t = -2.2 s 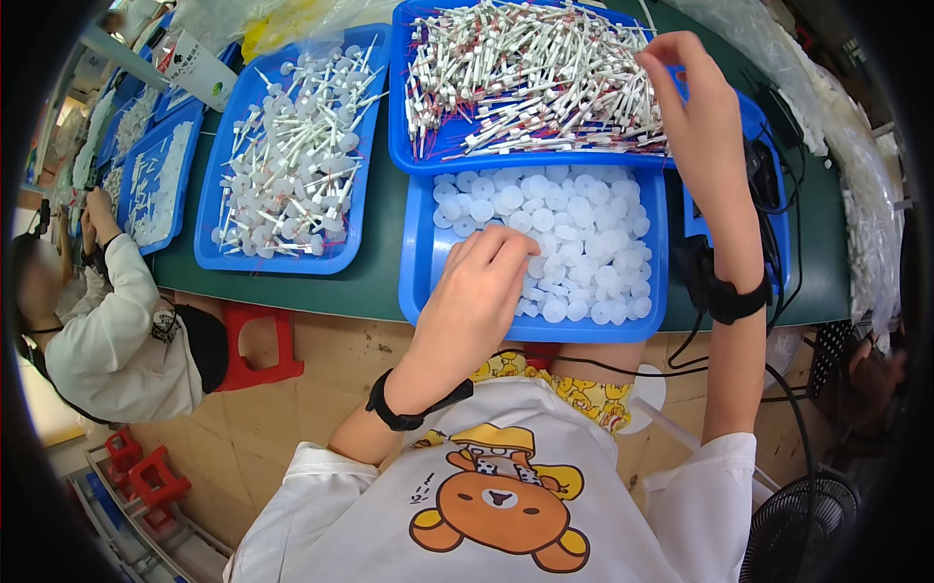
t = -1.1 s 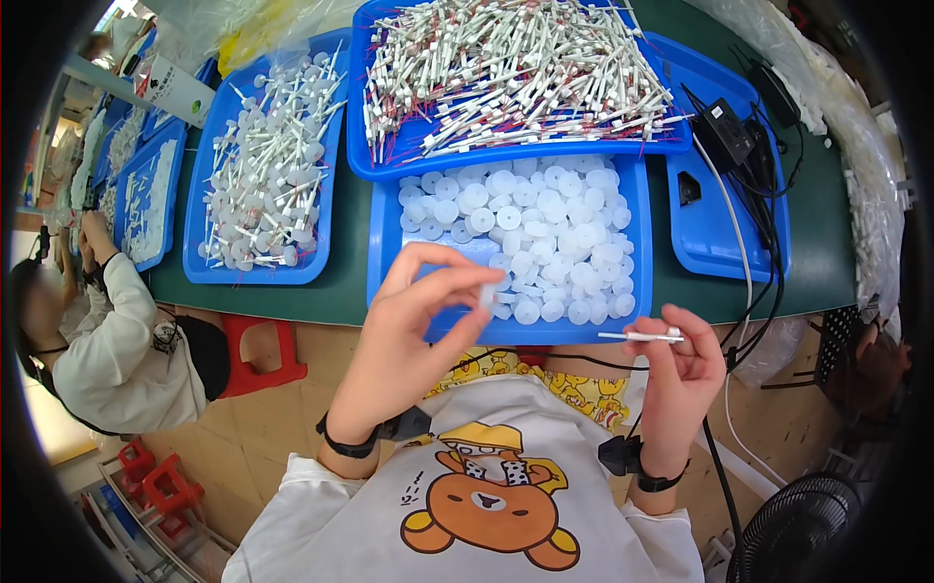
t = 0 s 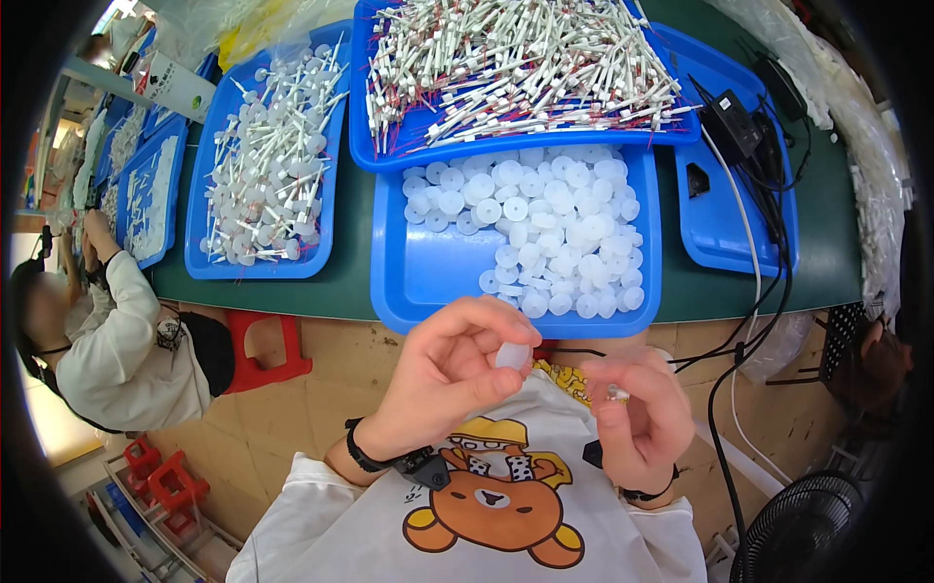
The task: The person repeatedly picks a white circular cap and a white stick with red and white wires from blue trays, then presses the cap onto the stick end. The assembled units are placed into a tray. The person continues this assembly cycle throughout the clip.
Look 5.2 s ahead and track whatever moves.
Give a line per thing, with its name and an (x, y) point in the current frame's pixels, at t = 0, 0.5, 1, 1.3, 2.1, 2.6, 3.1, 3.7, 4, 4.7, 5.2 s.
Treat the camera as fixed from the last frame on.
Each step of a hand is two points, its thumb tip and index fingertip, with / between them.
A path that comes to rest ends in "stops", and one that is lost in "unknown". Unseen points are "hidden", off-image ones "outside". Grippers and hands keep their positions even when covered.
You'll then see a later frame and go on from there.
white stick with red wires: (616, 394) (593, 405) (597, 399) (590, 397) (571, 391) (522, 399) hidden hidden hidden hidden hidden
white round cap: (512, 357) (528, 372) (536, 379) (538, 364) (547, 394) (543, 404) hidden hidden hidden hidden hidden
white stick with red wires: hidden hidden hidden hidden hidden hidden hidden hidden hidden (572, 76) (616, 185)
left hand: (508, 391)/(519, 334) (502, 390)/(538, 345) (530, 412)/(556, 358) (529, 396)/(548, 343) (534, 419)/(546, 381) (531, 421)/(543, 389) (290, 215)/(257, 183) (496, 311)/(492, 296) (496, 315)/(493, 305) (499, 325)/(503, 304) (495, 326)/(501, 292)
right hand: (584, 401)/(588, 371) (567, 410)/(557, 397) (584, 403)/(576, 394) (583, 400)/(578, 370) (565, 401)/(574, 382) (551, 393)/(549, 425) (580, 354)/(562, 331) (614, 216)/(616, 214) (603, 111)/(608, 103) (535, 78)/(537, 74) (631, 179)/(615, 155)

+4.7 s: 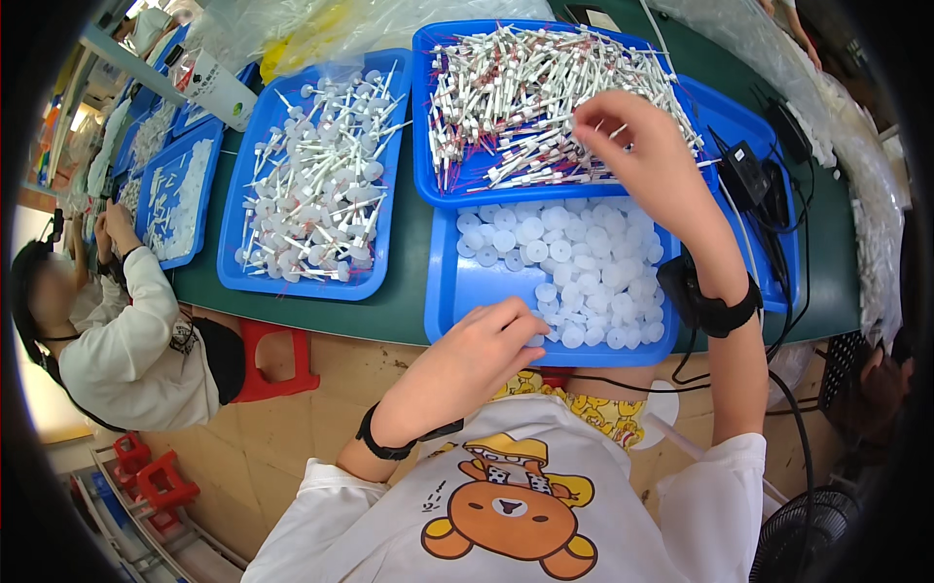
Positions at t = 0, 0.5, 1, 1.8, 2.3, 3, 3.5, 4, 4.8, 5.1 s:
white stick with red wires: (616, 133) (660, 240) (635, 338) (645, 359) (618, 374) (595, 379) (577, 385) hidden hidden hidden
white round cap: hidden (541, 331) (556, 354) (565, 350) (567, 370) (575, 379) (541, 389) hidden hidden hidden
left hand: (536, 353)/(540, 334) (535, 353)/(544, 323) (559, 374)/(562, 322) (560, 376)/(564, 331) (568, 394)/(570, 352) (567, 402)/(572, 376) (538, 396)/(533, 365) (319, 176)/(289, 143) (534, 311)/(546, 294) (535, 321)/(541, 296)
right hand: (584, 132)/(585, 127) (672, 236)/(660, 215) (633, 344)/(637, 317) (632, 366)/(646, 346) (605, 378)/(622, 361) (598, 386)/(592, 379) (564, 396)/(552, 377) (576, 389)/(565, 367) (613, 163)/(609, 149) (612, 143)/(609, 136)

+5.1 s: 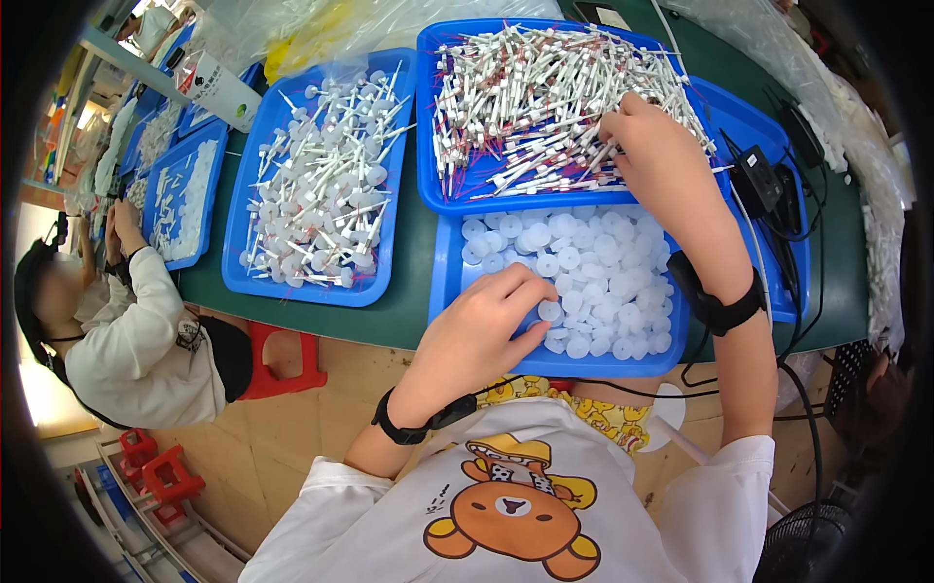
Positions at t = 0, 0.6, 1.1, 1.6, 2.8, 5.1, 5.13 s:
white stick with red wires: hidden (652, 156) (688, 382) (683, 381) (598, 387) hidden hidden
white round cap: (549, 310) (554, 336) (573, 362) (571, 370) (581, 387) hidden hidden
left hand: (540, 328)/(546, 303) (549, 364)/(557, 313) (558, 398)/(572, 337) (557, 407)/(572, 345) (573, 408)/(582, 369) (298, 201)/(294, 150) (306, 213)/(303, 154)
right hand: (620, 147)/(617, 139) (628, 183)/(639, 170) (613, 384)/(640, 358) (609, 382)/(639, 359) (576, 406)/(598, 376) (568, 413)/(563, 400) (569, 413)/(564, 400)

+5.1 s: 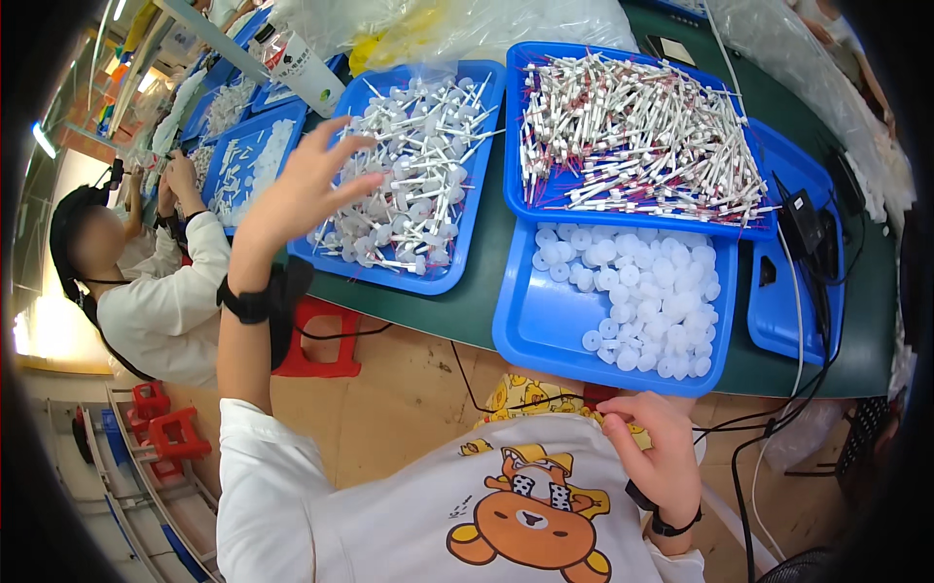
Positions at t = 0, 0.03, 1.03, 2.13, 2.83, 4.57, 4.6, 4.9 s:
white stick with red wires: hidden hidden hidden (711, 289) (735, 469) (734, 395) (734, 393) (741, 365)
left hand: (378, 186)/(380, 138) (385, 199)/(389, 144) (590, 312)/(594, 288) (569, 306)/(586, 277) (585, 302)/(586, 280) (577, 305)/(573, 287) (577, 306)/(572, 288) (576, 321)/(569, 303)
right hand: (608, 423)/(605, 410) (609, 423)/(606, 410) (671, 356)/(677, 348) (704, 319)/(722, 300) (712, 471)/(728, 467) (729, 401)/(741, 380) (728, 398)/(742, 377) (728, 381)/(744, 349)

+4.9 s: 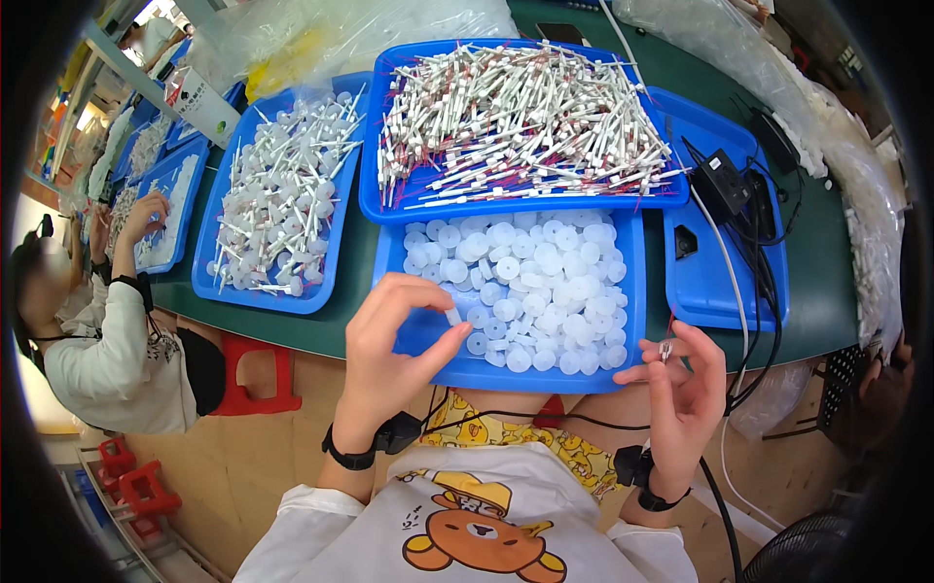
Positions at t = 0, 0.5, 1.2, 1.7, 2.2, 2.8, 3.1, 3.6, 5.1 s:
white stick with red wires: (665, 348) (613, 345) (522, 336) (531, 338) (539, 339) (536, 339) (527, 352) (506, 387) hidden
white round cap: (452, 315) (494, 328) (494, 328) (498, 335) (509, 337) (508, 345) (509, 358) (521, 387) hidden
left hand: (459, 326)/(442, 307) (497, 352)/(490, 309) (488, 355)/(490, 311) (492, 360)/(494, 315) (501, 362)/(511, 318) (501, 367)/(508, 328) (505, 371)/(504, 346) (506, 401)/(511, 373) (523, 290)/(525, 262)
right hand: (654, 368)/(665, 331) (602, 360)/(593, 338) (527, 352)/(528, 323) (518, 356)/(518, 325) (529, 362)/(535, 330) (531, 355)/(545, 331) (522, 367)/(534, 360) (526, 396)/(521, 402) (645, 157)/(648, 156)

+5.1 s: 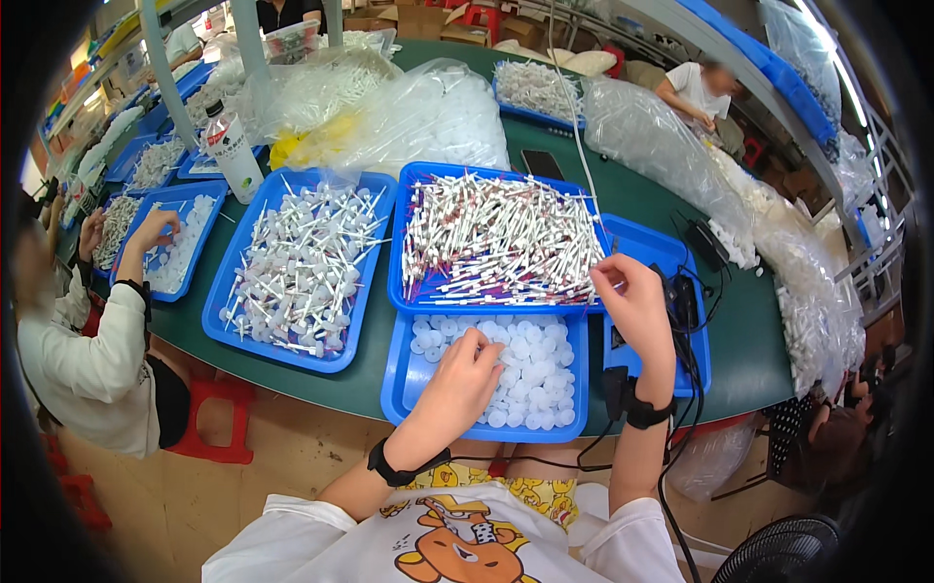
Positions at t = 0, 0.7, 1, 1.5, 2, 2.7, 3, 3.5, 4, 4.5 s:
white stick with red wires: hidden hidden hidden (522, 400) (535, 409) (531, 410) (529, 415) (527, 426) hidden hidden
white round cap: hidden hidden hidden (497, 383) (494, 388) (519, 407) (514, 416) (517, 430) hidden hidden
left hand: (497, 369)/(500, 348) (497, 365)/(500, 350) (499, 366)/(501, 349) (480, 383)/(500, 364) (477, 390)/(500, 369) (508, 414)/(524, 389) (508, 421)/(520, 397) (512, 443)/(523, 419) (319, 340)/(305, 304) (364, 557)/(366, 556)
right hand: (594, 276)/(596, 274) (504, 259)/(507, 251) (537, 249)/(540, 238) (535, 419)/(530, 396) (543, 415)/(541, 407) (542, 420)/(543, 404) (532, 423)/(536, 410) (528, 433)/(524, 425) (543, 437)/(536, 421) (526, 494)/(516, 484)

